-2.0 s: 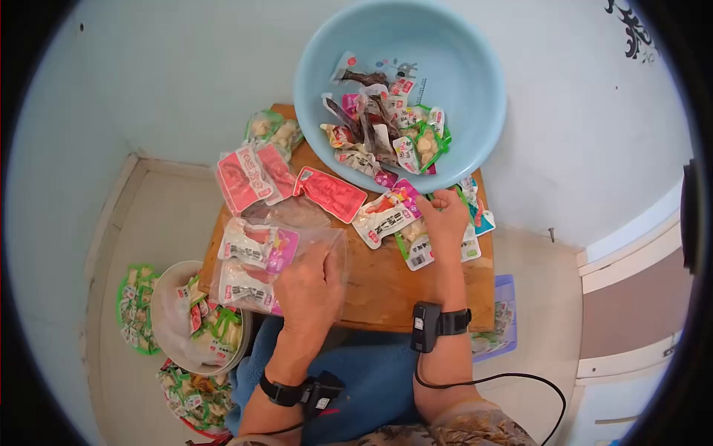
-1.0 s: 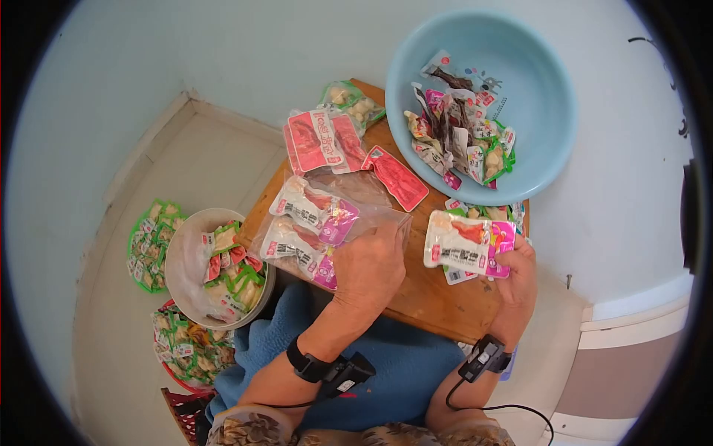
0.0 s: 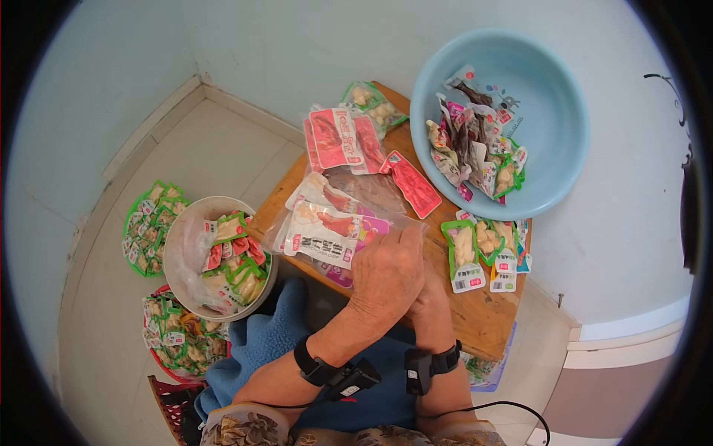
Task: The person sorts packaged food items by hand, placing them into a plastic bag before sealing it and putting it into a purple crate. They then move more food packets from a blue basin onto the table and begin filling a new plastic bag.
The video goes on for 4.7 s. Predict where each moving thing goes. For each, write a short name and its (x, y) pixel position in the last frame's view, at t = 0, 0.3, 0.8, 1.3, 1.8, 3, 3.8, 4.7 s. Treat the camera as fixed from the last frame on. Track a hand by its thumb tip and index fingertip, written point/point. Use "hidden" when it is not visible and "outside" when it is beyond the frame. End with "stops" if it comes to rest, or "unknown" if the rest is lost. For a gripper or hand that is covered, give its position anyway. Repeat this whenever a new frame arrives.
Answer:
white and pink snack packet: (332, 235) (318, 240) (303, 239) (302, 232) (304, 232) (309, 233) (307, 235) (295, 232)
white and pink snack packet: (450, 174) (450, 174) (450, 174) (450, 174) (450, 174) (445, 209) (459, 273) (355, 223)
left hand: (419, 239)/(416, 234) (418, 237)/(415, 230) (396, 231)/(396, 220) (386, 230)/(382, 225) (391, 231)/(388, 226) (392, 234)/(390, 229) (406, 232)/(406, 226) (412, 235)/(411, 228)
right hand: (401, 256)/(391, 250) (380, 280)/(377, 271) (358, 266)/(357, 239) (430, 242)/(421, 248) (473, 197)/(460, 200) (461, 222)/(472, 210) (494, 278)/(481, 264) (406, 245)/(400, 232)

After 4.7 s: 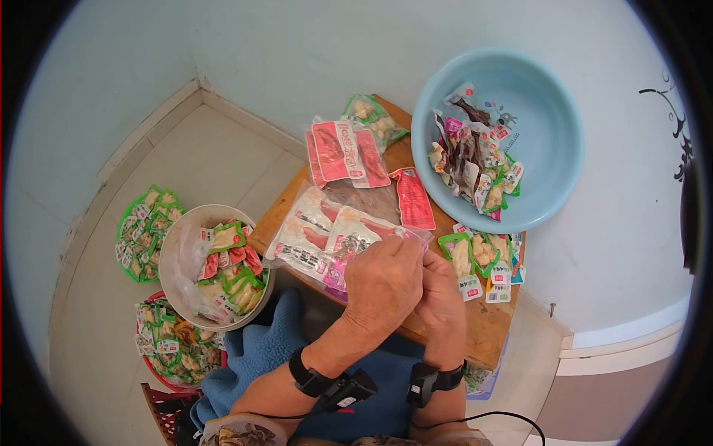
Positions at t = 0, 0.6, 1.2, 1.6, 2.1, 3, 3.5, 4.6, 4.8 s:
clear zip bag with white and pink snack packets: (336, 240) (334, 240) (335, 244) (332, 243) (323, 249) (350, 265) (349, 261) (374, 258) (376, 255)
white and pink snack packet: (301, 245) (302, 249) (303, 253) (301, 253) (300, 262) (338, 288) (350, 289) (310, 269) (330, 274)
white and pink snack packet: (359, 236) (345, 220) (340, 224) (337, 221) (322, 223) (362, 232) (364, 226) (365, 232) (368, 238)
left hand: (416, 250)/(415, 243) (418, 255)/(421, 246) (419, 260)/(421, 249) (418, 258)/(420, 249) (411, 252)/(405, 240) (348, 223)/(345, 192) (355, 238)/(350, 199) (387, 268)/(380, 226) (409, 315)/(414, 260)
right hand: (408, 259)/(403, 246) (384, 250)/(380, 244) (370, 245)/(370, 237) (373, 269)/(371, 260) (372, 248)/(368, 241) (359, 251)/(355, 257) (372, 246)/(370, 249) (420, 229)/(423, 240) (419, 228)/(420, 235)

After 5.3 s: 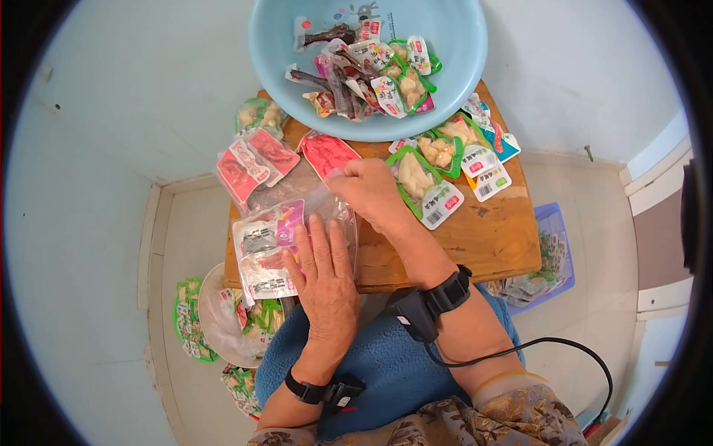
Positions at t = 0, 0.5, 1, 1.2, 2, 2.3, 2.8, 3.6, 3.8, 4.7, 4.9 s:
clear zip bag with white and pink snack packets: (292, 241) (271, 222) (292, 255) (326, 251) (322, 217) (318, 220) (328, 228) (340, 239) (342, 236) (316, 215) (311, 211)
left hand: (342, 262)/(330, 224) (313, 259)/(301, 226) (150, 239)/(238, 208) (198, 201)/(275, 196) (232, 213)/(250, 226) (230, 214)/(252, 231) (287, 228)/(247, 208) (307, 228)/(288, 221) (303, 230)/(284, 226) (228, 235)/(215, 238) (230, 223)/(226, 219)
right hand: (331, 181)/(342, 190) (352, 142)/(342, 156) (357, 144)/(316, 132) (399, 146)/(371, 151) (395, 120)/(378, 128) (402, 111)/(383, 127) (379, 138)/(368, 151) (354, 187)/(347, 182) (358, 174)/(348, 176) (357, 171)/(348, 176) (359, 149)/(345, 166)

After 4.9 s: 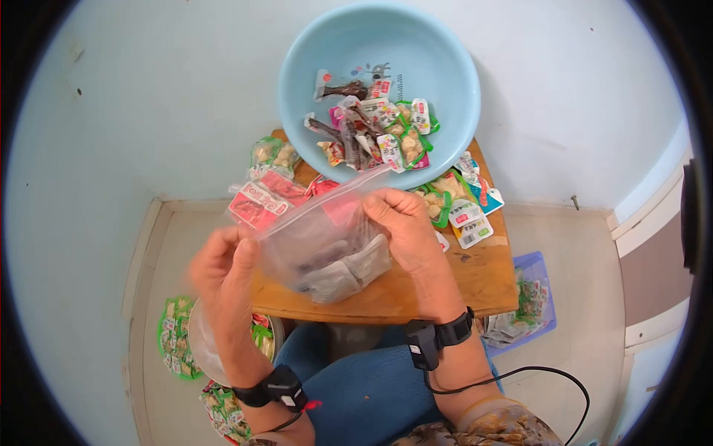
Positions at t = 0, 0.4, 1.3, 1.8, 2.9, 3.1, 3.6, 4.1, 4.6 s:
clear zip bag with white and pink snack packets: (325, 243) (328, 232) (343, 257) (342, 258) (354, 255) (360, 258) (360, 241) (420, 247) (534, 275)
left hand: (258, 244)/(253, 241) (333, 261)/(315, 226) (318, 250)/(319, 240) (287, 271)/(311, 262) (337, 270)/(317, 232) (343, 270)/(327, 236) (348, 263)/(324, 231) (418, 277)/(424, 264) (503, 317)/(527, 303)
right hand: (368, 198)/(355, 210) (370, 189)/(358, 202) (364, 239)/(363, 233) (391, 236)/(382, 240) (374, 242)/(366, 203) (382, 242)/(373, 207) (408, 226)/(420, 215) (446, 211)/(425, 222) (558, 274)/(553, 253)

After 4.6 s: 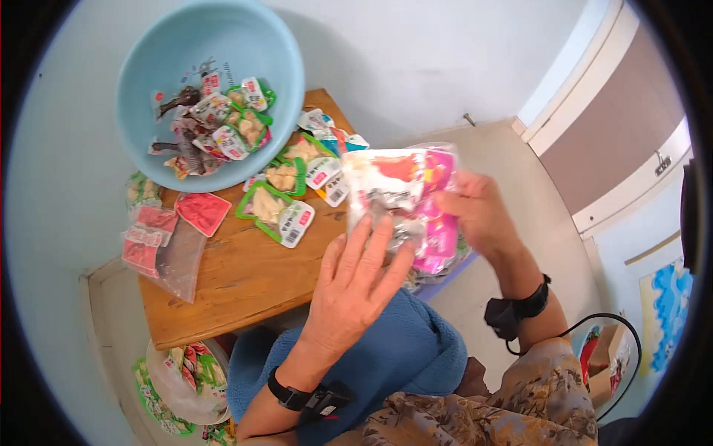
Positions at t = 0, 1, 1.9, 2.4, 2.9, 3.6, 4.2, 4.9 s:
clear zip bag with white and pink snack packets: (401, 210) (427, 208) (428, 204) (434, 203) (436, 210) hidden hidden hidden
left hand: (382, 268)/(399, 245) (379, 269)/(357, 240) (378, 265)/(358, 241) (379, 264)/(360, 238) (378, 264)/(359, 237) (376, 273)/(361, 237) (215, 270)/(216, 263) (133, 299)/(130, 296)
right hand: (437, 198)/(421, 177) (435, 200)/(432, 201) (435, 194)/(430, 191) (437, 202)/(443, 199) (432, 204)/(438, 202) (433, 158)/(435, 153) (209, 179)/(205, 169) (187, 268)/(185, 264)

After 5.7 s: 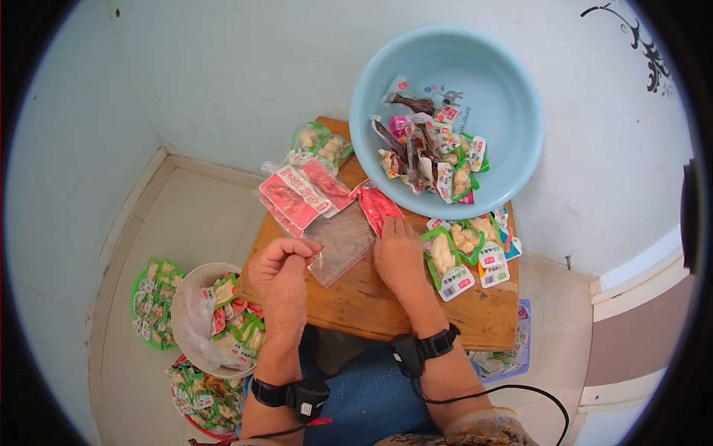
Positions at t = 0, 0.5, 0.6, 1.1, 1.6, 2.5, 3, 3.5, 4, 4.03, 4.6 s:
red and white snack packet: (378, 207) (394, 213) (397, 215) (406, 219) (415, 220) (427, 223) (444, 220) (488, 222) (471, 229) (470, 230) (449, 241)
empty clear zip bag: (339, 241) (340, 241) (341, 242) (346, 240) (342, 233) (350, 243) (362, 250) (360, 250) (360, 249) (360, 249) (361, 238)
clear bag of red snack packets: (303, 195) (303, 195) (303, 195) (303, 195) (303, 195) (313, 209) (320, 219) stops
left hand: (301, 255)/(310, 250) (300, 252)/(309, 250) (302, 252)/(311, 250) (311, 256)/(321, 253) (352, 275)/(346, 257) (349, 288)/(345, 285) (383, 280)/(374, 272) (377, 279)/(376, 275) (376, 274)/(374, 273) (377, 273)/(374, 273) (381, 260)/(377, 260)
right hand: (383, 238)/(388, 224) (425, 215)/(423, 214) (430, 217)/(426, 216) (440, 216)/(436, 216) (451, 215)/(447, 217) (469, 212)/(458, 217) (486, 214)/(476, 212) (525, 223)/(517, 219) (511, 223)/(502, 221) (509, 222)/(499, 221) (485, 223)/(476, 226)

